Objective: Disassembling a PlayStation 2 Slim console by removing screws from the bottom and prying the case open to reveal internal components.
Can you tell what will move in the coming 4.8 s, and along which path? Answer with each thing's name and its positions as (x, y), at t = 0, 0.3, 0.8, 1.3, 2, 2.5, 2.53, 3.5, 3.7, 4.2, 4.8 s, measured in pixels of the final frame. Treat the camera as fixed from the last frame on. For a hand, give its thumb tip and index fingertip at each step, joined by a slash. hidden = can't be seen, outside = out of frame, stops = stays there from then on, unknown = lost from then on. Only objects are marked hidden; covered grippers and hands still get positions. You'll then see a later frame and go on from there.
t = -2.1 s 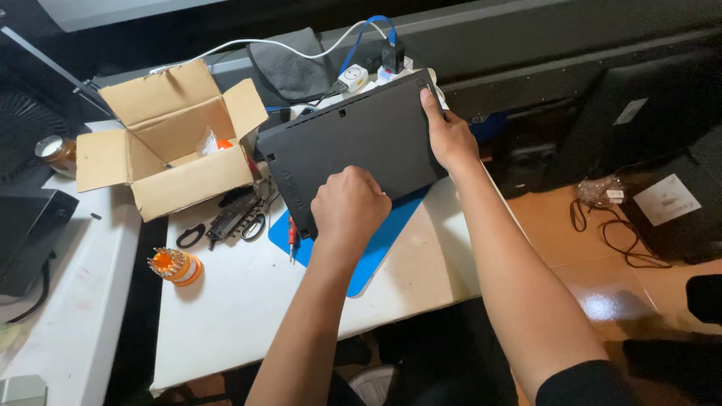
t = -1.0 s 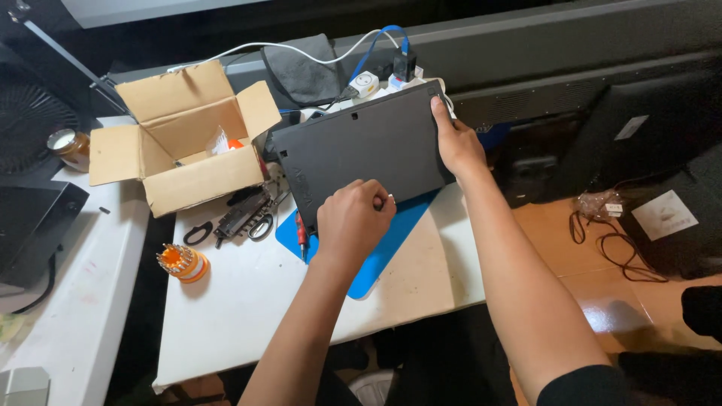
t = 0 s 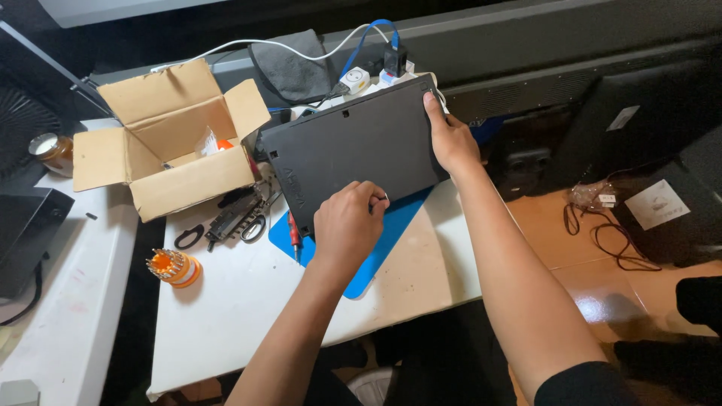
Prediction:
left hand: (381, 203)/(379, 201) (378, 199)/(380, 203) (371, 196)/(378, 200) (373, 199)/(378, 196) (369, 202)/(376, 203) (377, 200)/(375, 189) (377, 200)/(375, 191) (378, 205)/(380, 214) (382, 211)/(381, 229) (366, 202)/(371, 189) (350, 230)/(352, 227)

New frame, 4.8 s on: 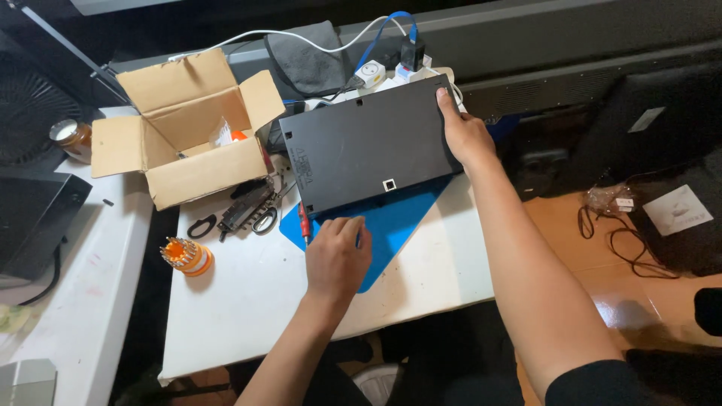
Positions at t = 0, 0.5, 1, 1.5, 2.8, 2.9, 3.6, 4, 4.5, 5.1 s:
black PlayStation 2 Slim console: (371, 144) (370, 145) (370, 144) (368, 145) (371, 144) (373, 145) (374, 145) (372, 146) (396, 208) (407, 220)
left hand: (361, 225)/(363, 222) (378, 225)/(384, 209) (357, 214)/(365, 208) (300, 211)/(298, 204) (313, 208)/(303, 202) (314, 209)/(304, 201) (313, 213)/(304, 201) (298, 161)/(286, 140) (331, 260)/(299, 224) (294, 262)/(294, 217)
right hand: (434, 89)/(450, 121) (431, 90)/(447, 123) (428, 90)/(447, 122) (427, 93)/(446, 123) (435, 93)/(451, 123) (437, 93)/(451, 124) (441, 95)/(456, 122) (443, 95)/(455, 120) (440, 129)/(444, 166) (456, 149)/(469, 185)

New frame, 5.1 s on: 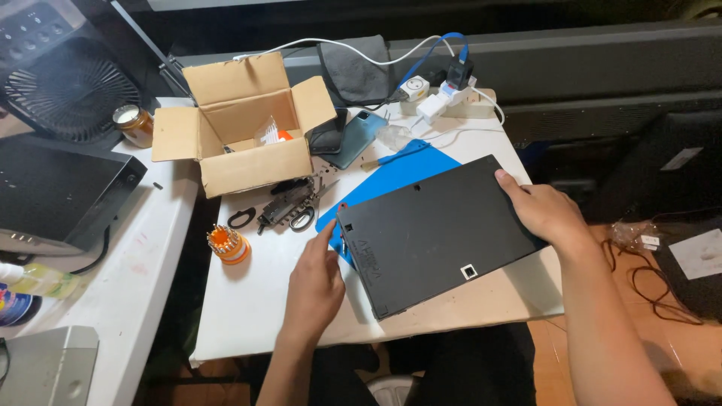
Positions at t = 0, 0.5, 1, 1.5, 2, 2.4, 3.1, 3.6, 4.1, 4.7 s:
red-handled screwdriver: (342, 210) (342, 210) (339, 225) (333, 205) hidden hidden hidden hidden hidden (324, 208)
left hand: (332, 262)/(336, 218) (346, 245)/(339, 216) (330, 240)/(329, 223) (333, 209)/(333, 199) (385, 137)/(398, 135) (361, 156)/(361, 152) (353, 170)/(352, 170) (348, 170)/(352, 160) (363, 226)/(364, 198) (352, 225)/(348, 226)
right hand: (501, 169)/(506, 205) (507, 178)/(521, 205) (508, 178)/(525, 197) (505, 183)/(523, 197) (506, 183)/(519, 196) (446, 143)/(448, 134) (397, 140)/(396, 141) (399, 180)/(398, 177) (367, 210)/(367, 202) (371, 227)/(359, 203)

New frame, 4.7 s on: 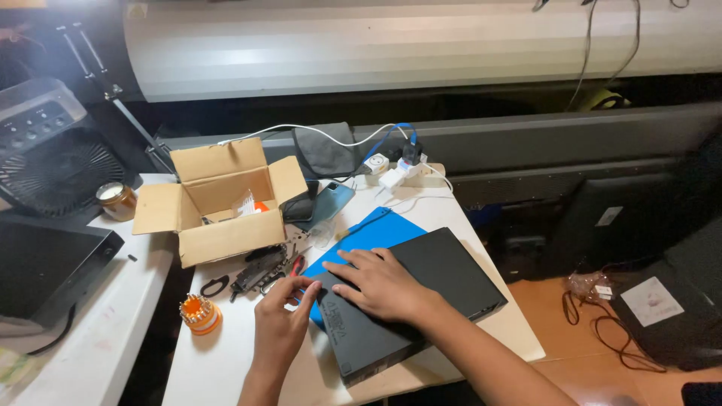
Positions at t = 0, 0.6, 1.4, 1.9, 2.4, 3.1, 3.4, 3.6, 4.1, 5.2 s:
black and green screwdriver bit holder: (258, 271) (258, 271) (258, 271) (258, 271) (258, 271) (258, 271) (258, 271) (258, 271) (264, 278) (273, 283)
left hand: (318, 287)/(315, 289) (319, 291)/(317, 282) (324, 291)/(317, 285) (304, 298)/(316, 285) (292, 305)/(315, 293) (294, 316)/(311, 295) (266, 303)/(276, 285) (267, 306)/(258, 275) (273, 306)/(261, 282) (241, 295)/(251, 288)
right hand: (335, 288)/(325, 266) (385, 266)/(373, 250) (342, 309)/(330, 294) (329, 311)/(321, 292) (322, 311)/(323, 297) (322, 312)/(319, 295) (325, 313)/(320, 294) stops

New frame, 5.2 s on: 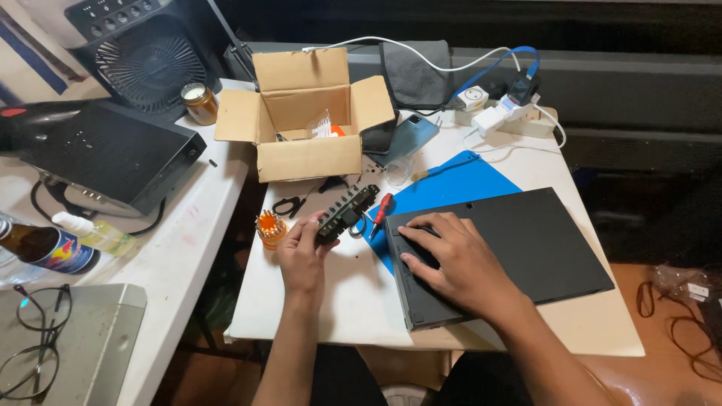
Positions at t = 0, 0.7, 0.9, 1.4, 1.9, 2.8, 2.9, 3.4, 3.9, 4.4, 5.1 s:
black and green screwdriver bit holder: (346, 213) (384, 239) (408, 226) (427, 216) (371, 227) (335, 218) (335, 219) (328, 218) (327, 218) stops
left hand: (314, 220)/(324, 214) (344, 237)/(359, 225) (335, 230)/(366, 218) (340, 231)/(366, 217) (344, 229)/(352, 225) (318, 219)/(323, 213) (317, 218)/(320, 214) (325, 226)/(320, 224) (324, 230)/(318, 218) (389, 226)/(392, 214) (389, 235)/(391, 231)
right hand: (408, 257)/(404, 236) (408, 255)/(405, 205) (428, 239)/(430, 200) (459, 222)/(455, 193) (414, 266)/(411, 214) (416, 326)/(421, 320) (417, 326)/(420, 324) (428, 318)/(426, 331) (413, 313)/(421, 306) (432, 217)/(433, 213) (407, 208)/(410, 208)

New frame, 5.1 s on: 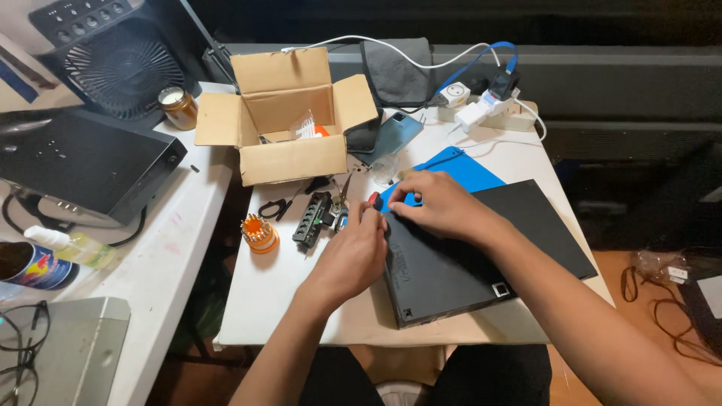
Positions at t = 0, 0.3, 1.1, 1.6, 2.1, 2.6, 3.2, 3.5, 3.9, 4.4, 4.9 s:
red-handled screwdriver: (372, 202) (372, 202) (336, 190) (355, 206) (355, 208) (352, 209) (350, 217) (349, 217) (340, 218) (377, 242) (411, 197)
left hand: (377, 236)/(379, 231) (340, 218)/(349, 205) (347, 194)/(347, 183) (358, 206)/(358, 199) (355, 205)/(358, 200) (352, 203)/(357, 201) (347, 212)/(348, 206) (347, 212)/(348, 206) (336, 212)/(338, 205) (367, 241)/(362, 233) (390, 197)/(380, 189)
right hand: (394, 207)/(397, 208) (390, 234)/(391, 233) (397, 223)/(395, 220) (394, 226)/(391, 224) (391, 230)/(389, 225) (388, 232)/(389, 227) (387, 232)/(388, 228) (381, 234)/(391, 232) (396, 206)/(401, 201) (533, 179)/(521, 172) (550, 189)/(540, 178)

